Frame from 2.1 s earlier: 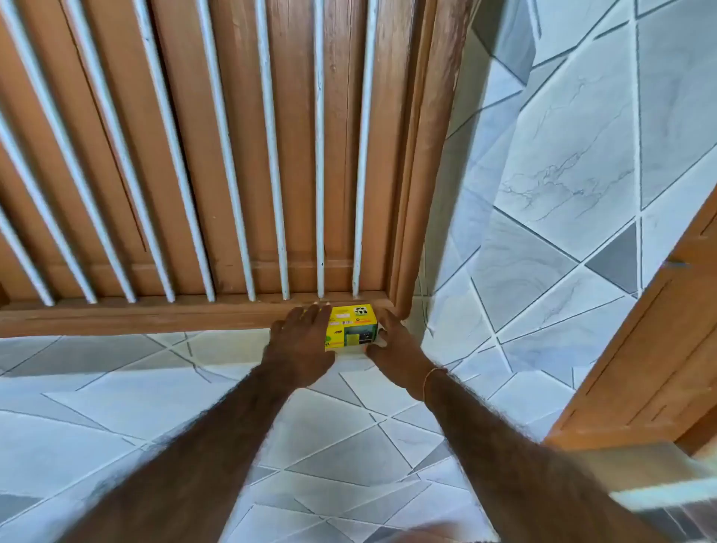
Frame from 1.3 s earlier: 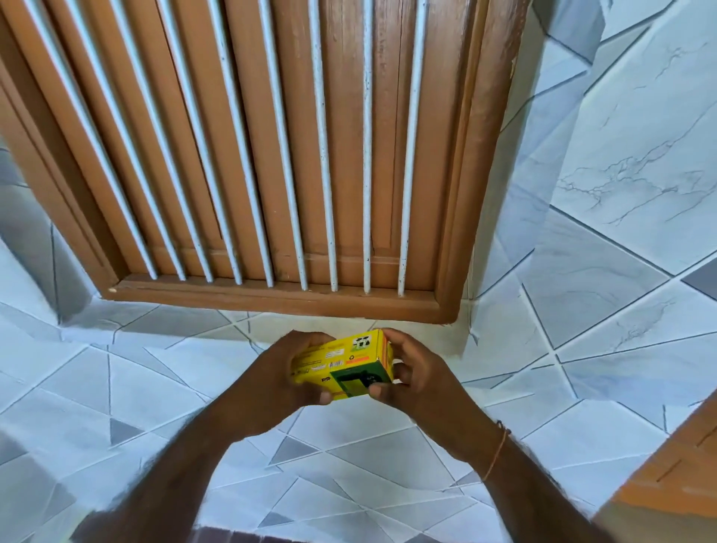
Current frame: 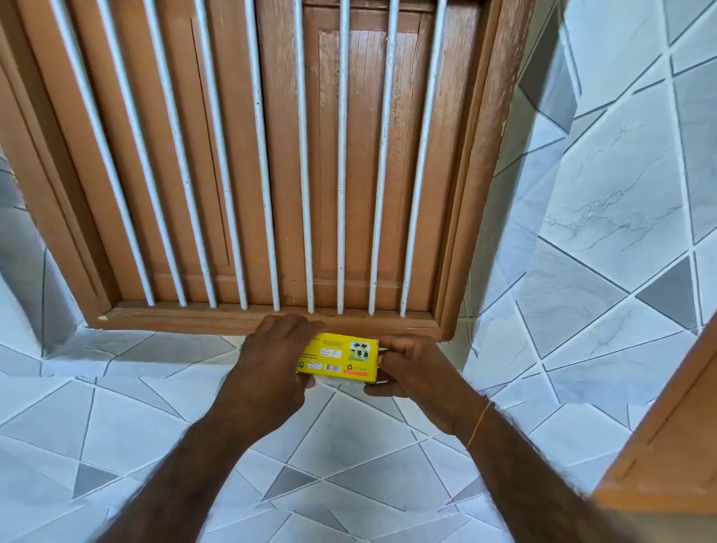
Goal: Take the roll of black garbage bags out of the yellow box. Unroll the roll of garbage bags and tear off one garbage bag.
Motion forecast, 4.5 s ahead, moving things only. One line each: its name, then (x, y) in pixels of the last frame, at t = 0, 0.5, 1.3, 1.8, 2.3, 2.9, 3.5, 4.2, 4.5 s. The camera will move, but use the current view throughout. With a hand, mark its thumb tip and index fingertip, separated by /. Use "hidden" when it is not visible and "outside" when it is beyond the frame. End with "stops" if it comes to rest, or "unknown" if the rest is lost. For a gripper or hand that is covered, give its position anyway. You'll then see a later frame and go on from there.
yellow cardboard box: (336, 357) (353, 356) (339, 332) (344, 322) (351, 324) (385, 349) (370, 341) (343, 340) (342, 336)
roll of black garbage bags: hidden hidden (377, 328) (383, 323) (387, 327) (403, 346) (417, 361) (423, 348) (414, 354)
left hand: (310, 383)/(322, 328) (323, 379)/(338, 326) (332, 369)/(329, 321) (336, 361)/(330, 308) (330, 358)/(336, 308) (342, 343)/(380, 307) (342, 364)/(350, 320) (329, 357)/(328, 321) (319, 358)/(316, 318)
right hand: (374, 353)/(352, 344) (387, 357)/(369, 345) (406, 343)/(392, 335) (391, 341)/(385, 335) (381, 341)/(379, 316) (400, 343)/(369, 355) (417, 347)/(405, 348) (453, 335)/(445, 340) (441, 332)/(436, 336)

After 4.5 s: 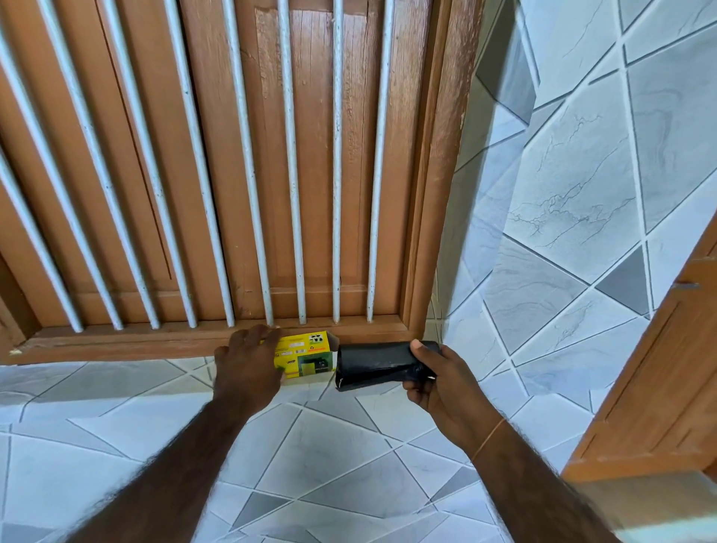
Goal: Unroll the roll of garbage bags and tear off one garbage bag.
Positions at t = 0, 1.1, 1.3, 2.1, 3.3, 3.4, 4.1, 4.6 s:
yellow cardboard box: (303, 355) (251, 392) stops
roll of black garbage bags: (383, 365) (309, 408) (305, 416) (287, 431) (270, 424) (266, 426) (257, 424) (244, 410)
single black garbage bag: hidden (358, 393) (359, 390) (372, 390) (371, 377) (370, 379) (366, 390) (380, 387)
left hand: (281, 376)/(276, 332) (324, 378)/(340, 369) (317, 385)/(338, 377) (309, 406)/(322, 393) (291, 373)/(304, 378) (283, 371)/(292, 373) (270, 373)/(296, 376) (245, 363)/(279, 361)
right hand: (410, 340)/(405, 344) (356, 364)/(345, 362) (360, 362)/(348, 363) (400, 352)/(390, 352) (363, 376)/(371, 350) (367, 374)/(373, 349) (398, 369)/(397, 347) (418, 366)/(416, 347)

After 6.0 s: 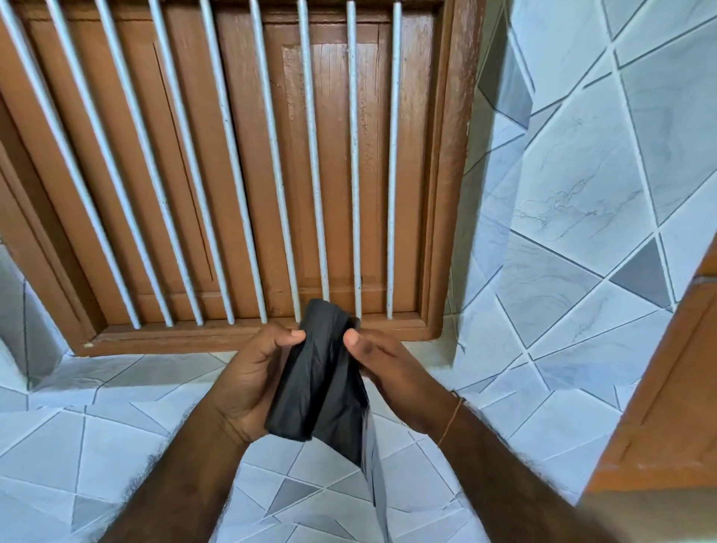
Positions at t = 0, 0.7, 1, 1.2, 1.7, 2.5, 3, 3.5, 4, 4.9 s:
roll of black garbage bags: (306, 371) (287, 398) (289, 400) (279, 400) (277, 395) (310, 393) (292, 403) (286, 409) (291, 421) (314, 428)
single black garbage bag: (350, 420) (385, 402) (411, 407) (407, 402) (409, 394) (387, 454) (379, 419) (391, 406) (399, 421) (411, 442)
left hand: (315, 336)/(349, 333) (305, 367)/(322, 363) (293, 364)/(316, 355) (277, 360)/(301, 348) (292, 362)/(301, 344) (310, 351)/(338, 351) (308, 360)/(323, 369) (306, 372)/(326, 365) (328, 371)/(334, 364) (351, 364)/(355, 346)
right hand: (340, 330)/(331, 357) (378, 341)/(381, 360) (386, 342)/(386, 355) (390, 340)/(392, 355) (399, 339)/(403, 356) (365, 358)/(366, 377) (372, 362)/(375, 369) (392, 356)/(399, 364) (376, 362)/(379, 376) (370, 355)/(375, 372)

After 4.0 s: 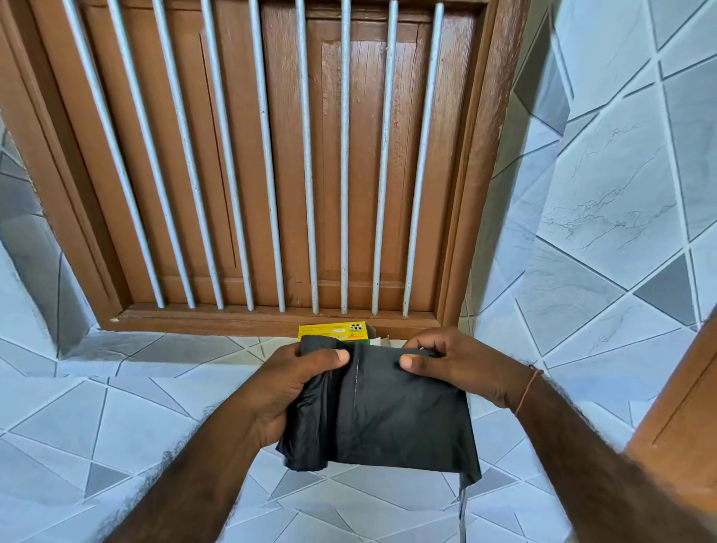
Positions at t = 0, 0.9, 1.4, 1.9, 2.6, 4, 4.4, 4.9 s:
roll of black garbage bags: (311, 405) (333, 413) (331, 417) (337, 419) (336, 415) (344, 409) stops
single black garbage bag: (414, 414) (426, 435) (432, 440) (417, 441) (423, 443) (425, 442) (408, 434) (407, 435)
left hand: (349, 360)/(354, 354) (371, 355)/(377, 338) (369, 369)/(371, 349) (366, 351)/(365, 343) (365, 348)/(369, 332) (370, 342)/(372, 327) (370, 338)/(365, 324) (365, 335)/(356, 322)
right hand: (396, 355)/(396, 369) (390, 348)/(393, 365) (386, 357)/(383, 367) (380, 352)/(381, 364) (373, 354)/(375, 363) (376, 346)/(373, 355) (373, 339)/(372, 351) (373, 337)/(372, 348)

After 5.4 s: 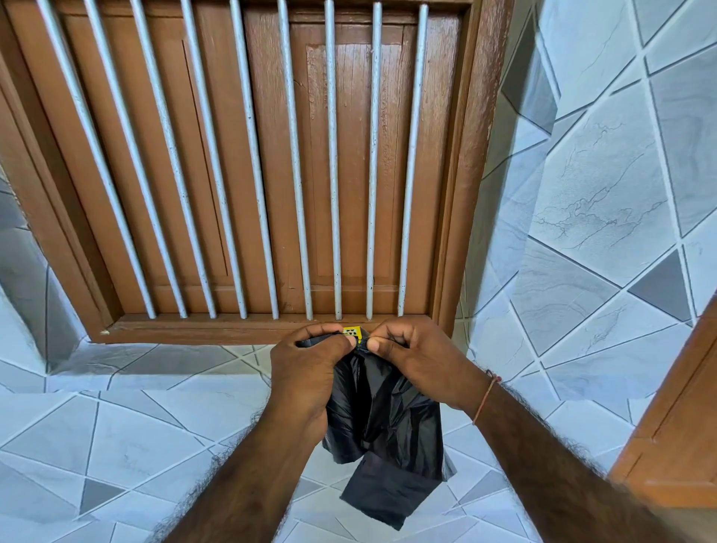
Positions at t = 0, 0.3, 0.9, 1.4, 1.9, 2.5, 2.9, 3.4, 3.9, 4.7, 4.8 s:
roll of black garbage bags: (343, 410) (338, 400) (301, 375) (298, 379) (267, 368) (332, 391) (344, 385) (344, 367) (344, 345) (319, 345) (324, 343)
single black garbage bag: (401, 446) (396, 436) (434, 438) (426, 426) (444, 441) (430, 447) (410, 463) (412, 474) (384, 445) (383, 456) (393, 448)
left hand: (355, 340)/(347, 327) (340, 334)/(329, 323) (315, 317)/(306, 308) (314, 323)/(306, 313) (280, 312)/(271, 304) (349, 326)/(348, 314) (359, 320)/(353, 315) (340, 307)/(326, 307) (345, 326)/(339, 302) (313, 324)/(311, 314) (320, 322)/(315, 315)
right hand: (366, 340)/(369, 353) (379, 334)/(382, 352) (379, 399)/(378, 365) (390, 398)/(390, 384) (413, 391)/(415, 375) (410, 368)/(396, 386) (368, 379)/(385, 399) (337, 406)/(364, 383) (357, 386)/(366, 367) (343, 382)/(365, 360) (378, 384)/(382, 359)

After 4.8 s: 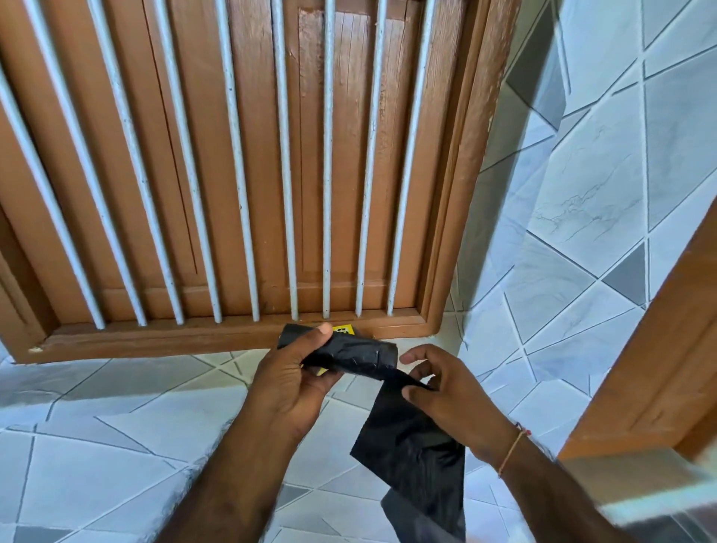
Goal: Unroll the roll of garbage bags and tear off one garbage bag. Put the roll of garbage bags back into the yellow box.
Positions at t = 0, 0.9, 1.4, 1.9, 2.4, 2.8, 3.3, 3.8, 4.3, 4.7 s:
yellow cardboard box: (342, 330) (342, 330) (342, 330) (345, 341) (327, 348) (333, 349) (352, 347) (381, 339) stops
roll of black garbage bags: (338, 352) (429, 335) (418, 331) (423, 335) (418, 330) (406, 326) (406, 337) (378, 335) stops
single black garbage bag: (419, 457) (474, 426) (416, 410) (424, 424) (411, 419) (420, 408) (415, 415) (430, 415) (411, 412) (404, 412)
left hand: (336, 330)/(323, 320) (420, 316)/(415, 319) (386, 309)/(376, 318) (331, 359)/(336, 319) (346, 359)/(363, 331) (363, 360)/(365, 309) (377, 361)/(388, 310) (387, 360)/(382, 307) (391, 365)/(389, 321) (385, 358)/(386, 314)
right hand: (395, 389)/(396, 363) (447, 337)/(428, 324) (441, 328)/(428, 321) (435, 328)/(430, 333) (430, 322)/(426, 325) (418, 316)/(419, 311) (402, 334)/(405, 324) (419, 308)/(423, 326) (407, 319)/(398, 334) (393, 324)/(390, 325)

